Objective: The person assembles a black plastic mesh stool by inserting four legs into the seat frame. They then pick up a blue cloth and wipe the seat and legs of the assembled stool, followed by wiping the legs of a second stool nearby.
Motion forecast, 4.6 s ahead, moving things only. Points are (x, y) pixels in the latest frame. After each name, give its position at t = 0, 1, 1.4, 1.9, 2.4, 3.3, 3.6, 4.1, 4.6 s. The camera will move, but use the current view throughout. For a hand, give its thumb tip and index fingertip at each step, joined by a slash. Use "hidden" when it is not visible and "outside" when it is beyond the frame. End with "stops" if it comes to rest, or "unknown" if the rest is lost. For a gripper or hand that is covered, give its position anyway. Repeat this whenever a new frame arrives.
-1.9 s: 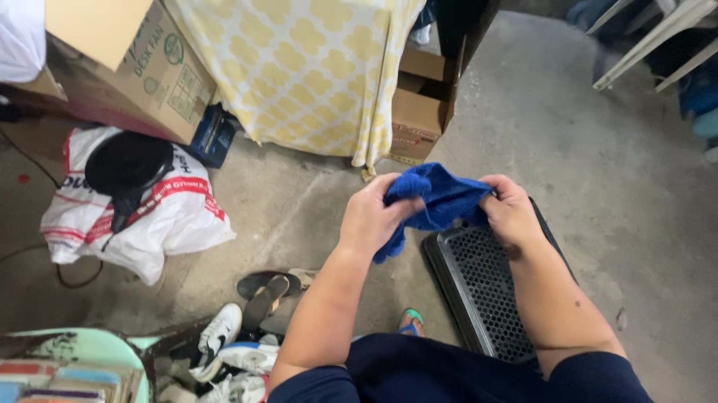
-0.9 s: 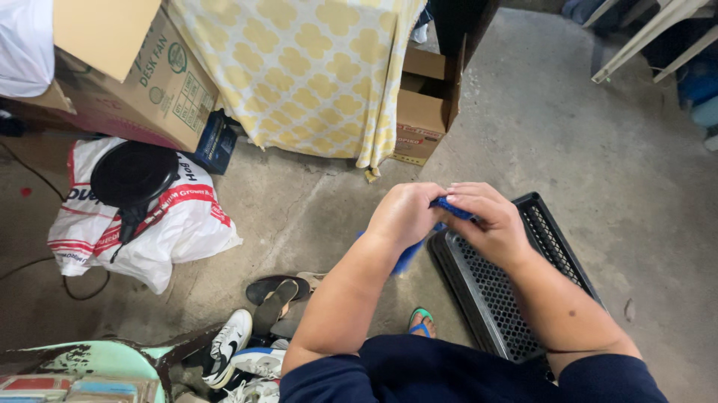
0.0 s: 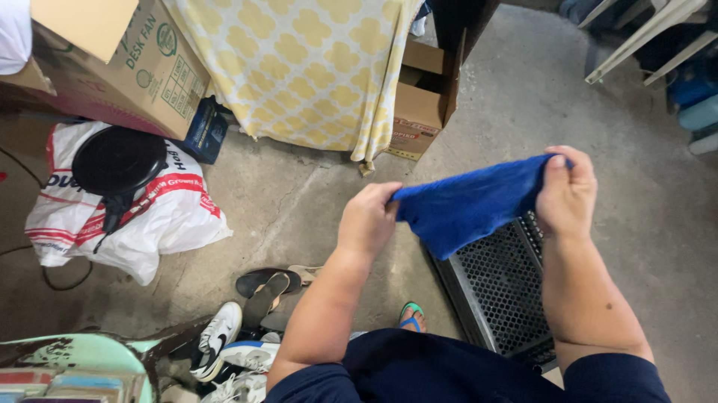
blue cloth: (471, 204) (457, 174) (451, 196) (460, 200) (463, 213) (440, 181) (438, 183) (436, 190) (434, 193)
left hand: (400, 201)/(402, 186) (399, 169)/(391, 159) (390, 174)/(392, 171) (387, 193)/(385, 191) (395, 217)/(389, 212) (365, 165)/(364, 156) (362, 162)/(367, 158) (361, 174)/(368, 165) (359, 173)/(356, 164)
right hand: (554, 158)/(550, 151) (534, 164)/(525, 158) (536, 165)/(527, 157) (540, 167)/(532, 164) (545, 166)/(538, 165) (517, 173)/(524, 157) (518, 170)/(522, 163) (519, 169)/(517, 164) (500, 190)/(511, 168)

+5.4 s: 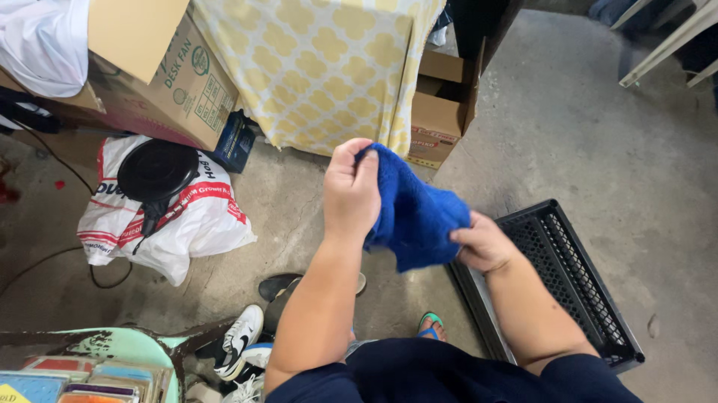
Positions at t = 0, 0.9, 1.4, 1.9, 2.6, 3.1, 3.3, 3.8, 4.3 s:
blue cloth: (413, 213) (450, 204) (496, 192) (488, 179) (462, 187) (453, 191) (464, 196) (451, 202) (463, 182)
left hand: (372, 153)/(372, 144) (346, 164)/(344, 145) (398, 191)/(457, 195) (408, 171)/(416, 164) (399, 192)/(394, 156) (382, 184)/(375, 174) (388, 181)/(382, 178) (398, 171)/(398, 173) (483, 185)/(488, 184)
right hand: (451, 234)/(432, 211) (527, 186)/(509, 186) (570, 146)/(537, 151) (562, 168)/(556, 150) (531, 195)/(533, 165) (528, 193)/(524, 186) (549, 187)/(544, 185) (518, 179)/(513, 181) (468, 216)/(480, 188)

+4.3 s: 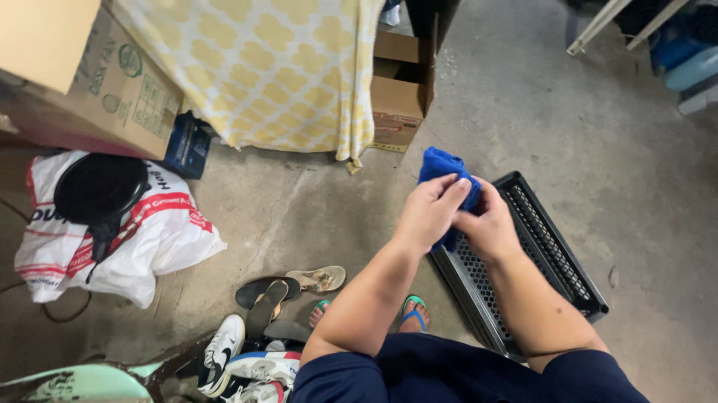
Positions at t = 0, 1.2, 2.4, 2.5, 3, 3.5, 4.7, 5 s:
blue cloth: (444, 177) (557, 212) (552, 272) (548, 276) (518, 269) (526, 222) (542, 244) (578, 289)
left hand: (466, 182)/(471, 179) (547, 221)/(546, 193) (469, 212)/(465, 205) (465, 213)/(462, 203) (462, 219)/(465, 203) (452, 217)/(454, 204) stops
right hand: (450, 212)/(461, 181) (545, 220)/(542, 212) (551, 269)/(563, 269) (548, 274)/(557, 275) (516, 268)/(527, 268) (524, 221)/(539, 220) (533, 249)/(538, 242) (568, 294)/(571, 287)

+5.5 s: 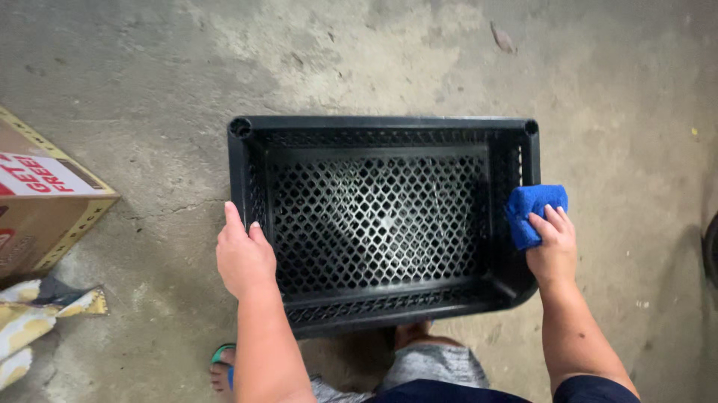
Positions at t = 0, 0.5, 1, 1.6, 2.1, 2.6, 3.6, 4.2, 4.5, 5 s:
blue cloth: (533, 210) (535, 269) (499, 288) (296, 331) (240, 331) (211, 235) (287, 140) (278, 152) (305, 156) (420, 139)
left hand: (257, 225)/(228, 204) (262, 225)/(231, 198) (257, 231)/(226, 205) (244, 246)/(236, 225) (214, 254)/(237, 240) (204, 252)/(223, 236) (239, 240)/(212, 214) (240, 234)/(209, 213) (239, 232)/(207, 212) (235, 232)/(203, 214)
right hand: (529, 230)/(530, 215) (521, 281)/(529, 271) (485, 305)/(492, 288) (304, 366)/(289, 349) (256, 325)/(240, 318) (235, 264)/(207, 243) (291, 176)/(268, 160) (286, 176)/(272, 157) (317, 177)/(302, 169) (407, 158)/(413, 141)

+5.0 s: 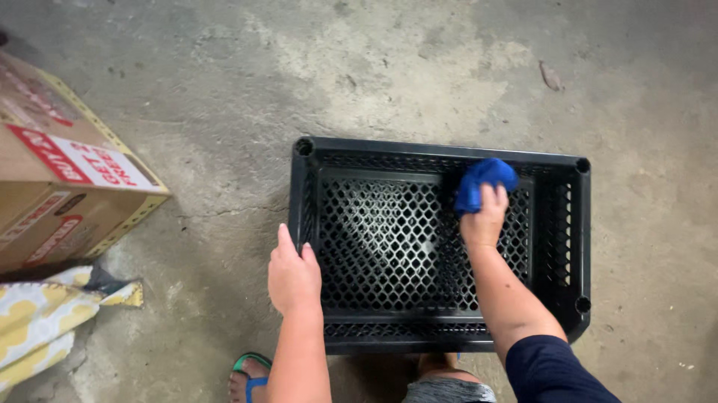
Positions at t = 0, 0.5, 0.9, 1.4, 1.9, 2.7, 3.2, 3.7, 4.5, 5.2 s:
blue cloth: (485, 181) (535, 187) (526, 196) (536, 209) (510, 301) (338, 296) (325, 188) (352, 187) (535, 219) (448, 311)
left hand: (307, 247)/(281, 227) (309, 248)/(281, 230) (330, 245)/(313, 224) (334, 245)/(324, 227) (329, 246)/(314, 225) (313, 246)/(299, 227) (311, 249)/(294, 232) (311, 246)/(292, 230) (307, 249)/(294, 230) (310, 252)/(296, 231)
right hand: (469, 197)/(478, 182) (522, 205)/(517, 190) (511, 219)/(513, 194) (529, 226)/(531, 222) (513, 318)/(502, 307) (327, 292)/(322, 284) (329, 206)/(327, 185) (370, 198)/(357, 192) (538, 231)/(538, 231) (459, 319)/(447, 313)

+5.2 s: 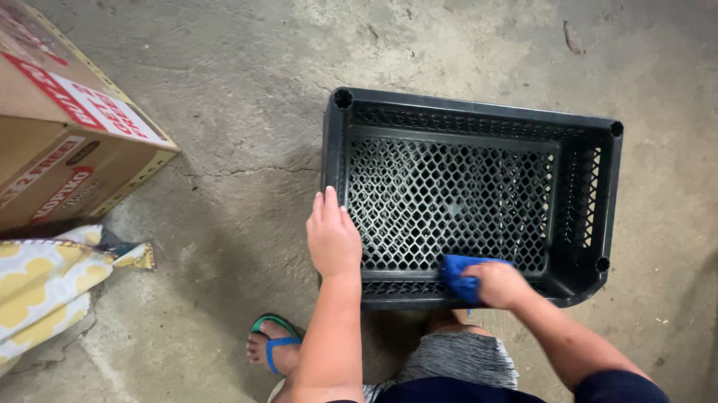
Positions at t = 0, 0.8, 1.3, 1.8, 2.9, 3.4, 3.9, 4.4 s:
blue cloth: (467, 275) (359, 193) (360, 160) (454, 154) (483, 169) (433, 236) (528, 195) (549, 189)
right hand: (477, 283)/(465, 277) (355, 215)/(355, 196) (377, 172)/(360, 155) (458, 165)/(458, 149) (477, 192)/(478, 171) (442, 263)/(429, 251) (525, 212)/(530, 194) (544, 216)/(540, 197)

